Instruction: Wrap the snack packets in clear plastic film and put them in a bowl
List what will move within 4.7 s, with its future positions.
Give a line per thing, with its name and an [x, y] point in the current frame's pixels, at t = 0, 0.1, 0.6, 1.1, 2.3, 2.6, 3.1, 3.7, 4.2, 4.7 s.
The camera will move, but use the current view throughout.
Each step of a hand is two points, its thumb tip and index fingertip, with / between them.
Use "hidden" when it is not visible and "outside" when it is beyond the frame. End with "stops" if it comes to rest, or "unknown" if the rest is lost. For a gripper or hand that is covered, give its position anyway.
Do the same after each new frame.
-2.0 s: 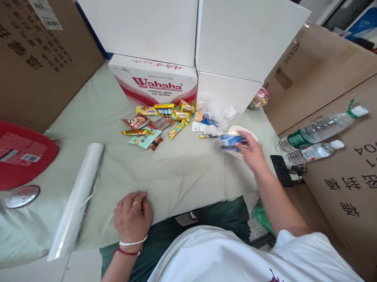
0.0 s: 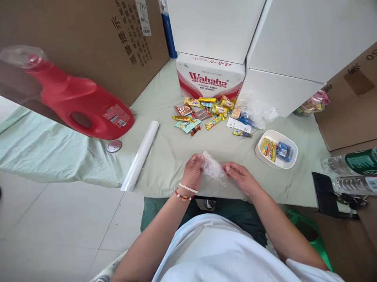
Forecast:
clear plastic film sheet: [213, 167] [217, 171] [218, 166] [215, 163] [203, 166] [209, 165] [210, 166] [211, 165] [207, 166] [208, 169]
left hand: [207, 156]/[203, 160] [210, 159]/[208, 162] [204, 159]/[200, 162] [205, 160]/[200, 162] [185, 143]/[184, 139] [199, 171]/[202, 163] [190, 174]/[193, 149] [186, 159]/[189, 153] [188, 160]/[187, 146] [188, 159]/[187, 145]
right hand: [224, 168]/[220, 169] [223, 165]/[221, 167] [219, 161]/[221, 163] [223, 159]/[226, 161] [219, 155]/[223, 159] [224, 154]/[227, 158] [239, 148]/[240, 147] [180, 193]/[176, 179] [223, 140]/[218, 140] [224, 111]/[225, 107]

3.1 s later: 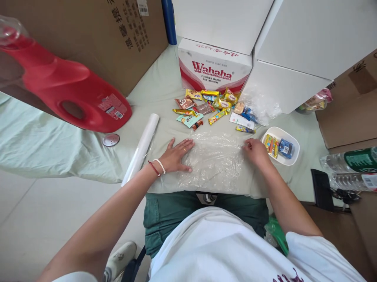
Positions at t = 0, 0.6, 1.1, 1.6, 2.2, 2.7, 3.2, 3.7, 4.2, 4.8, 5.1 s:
yellow snack packet: [222, 104] [222, 104] [222, 104] [224, 102] [202, 159] [205, 160] stops
yellow snack packet: [230, 97] [230, 97] [230, 97] [230, 97] [230, 97] [230, 97] [233, 98] [242, 143] [242, 142] [245, 143] [245, 143]
left hand: [193, 169]/[195, 143] [190, 154]/[192, 147] [191, 154]/[190, 140] [191, 154]/[190, 140] [190, 154]/[189, 140] [190, 153]/[188, 140] [190, 154]/[188, 140] [188, 153]/[188, 142] [184, 163]/[187, 152] [179, 168]/[182, 171] [181, 172]/[188, 159]
right hand: [243, 144]/[244, 143] [184, 187]/[179, 173] [227, 135]/[222, 135] [228, 105]/[229, 100] [202, 168]/[199, 158] [230, 107]/[229, 103] [233, 107]/[237, 100] [242, 152]/[242, 147] [245, 147]/[244, 138] [233, 179]/[228, 180] [228, 156]/[227, 158]

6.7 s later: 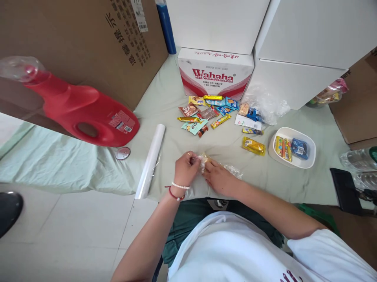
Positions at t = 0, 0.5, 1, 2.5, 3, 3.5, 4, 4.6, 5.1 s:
clear plastic film sheet: [217, 167] [216, 172] [199, 165] [288, 138] stops
yellow snack packet: [206, 162] [210, 164] [199, 165] [288, 138] stops
clear plastic film sheet: hidden hidden hidden hidden [268, 105] [241, 153] [221, 166] stops
left hand: [199, 159]/[200, 161] [211, 174]/[211, 163] [205, 178]/[206, 176] [190, 173]/[191, 171] [190, 173]/[191, 171] [220, 168]/[216, 160] [213, 163]/[210, 166] [211, 162]/[207, 166] [207, 162]/[202, 167]
right hand: [206, 180]/[201, 175] [232, 180]/[233, 177] [197, 160]/[200, 157] [305, 122]/[303, 122] [266, 111]/[266, 109] [248, 160]/[249, 161] [230, 184]/[227, 183] [229, 181]/[226, 169] [231, 194]/[228, 183]

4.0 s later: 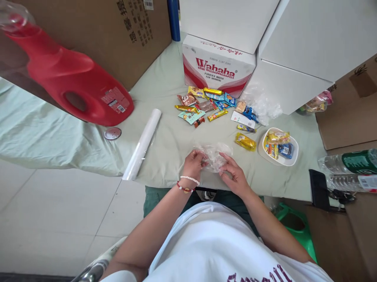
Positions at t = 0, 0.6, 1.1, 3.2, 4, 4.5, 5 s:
clear plastic film sheet: hidden hidden hidden [264, 149] [213, 168] [214, 157] [203, 147]
left hand: [206, 153]/[202, 156] [205, 150]/[200, 155] [201, 150]/[195, 156] [210, 160]/[210, 159] unknown
right hand: [220, 173]/[217, 173] [219, 170]/[217, 159] [220, 182]/[218, 172] [276, 147]/[273, 148] [225, 158]/[222, 158] [235, 145]/[230, 145] [241, 143]/[237, 147]

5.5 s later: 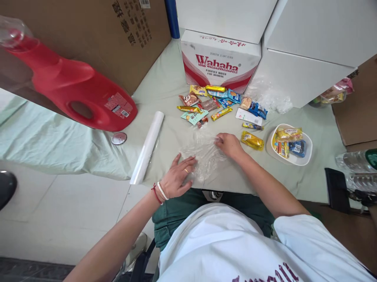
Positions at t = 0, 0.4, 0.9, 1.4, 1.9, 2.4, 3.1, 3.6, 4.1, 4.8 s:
clear plastic film sheet: [204, 157] [207, 158] [208, 160] [205, 158] [214, 158] stops
mint green snack packet: [194, 117] [194, 117] [194, 117] [194, 117] [194, 117] [194, 117] [191, 117] [226, 95] [202, 155] [208, 153]
left hand: [192, 181]/[196, 176] [190, 158]/[189, 160] [185, 168]/[185, 153] [173, 176]/[185, 159] [200, 157]/[198, 146] [197, 155]/[192, 139] [199, 158]/[195, 142] [200, 158]/[196, 142] [195, 155]/[195, 142] [196, 155]/[193, 140]
right hand: [216, 143]/[215, 141] [227, 149]/[225, 153] unknown

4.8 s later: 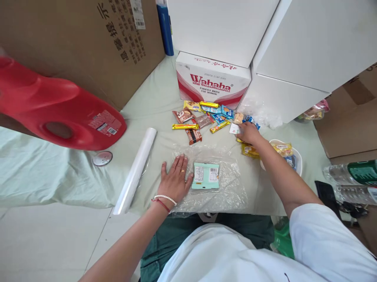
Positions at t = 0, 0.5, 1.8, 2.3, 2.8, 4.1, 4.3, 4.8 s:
clear plastic film sheet: [211, 180] [211, 180] [202, 178] [203, 173] [202, 166] [203, 172] [202, 172] [212, 171]
white snack packet: [236, 129] [237, 123] [204, 172] [204, 172] [204, 172] [201, 170] [201, 170] [208, 169]
left hand: [191, 174]/[188, 157] [192, 174]/[188, 157] [172, 182]/[185, 169] [179, 193]/[182, 186] [171, 169]/[162, 161] [178, 161]/[174, 157] [181, 169]/[178, 171] [208, 184]/[210, 171]
right hand: [238, 134]/[240, 127] [237, 133]/[240, 125] [223, 208]/[217, 188] [223, 172]/[219, 174] [210, 151]/[209, 142] [204, 183]/[194, 179] [205, 182]/[195, 181] [226, 170]/[227, 159]

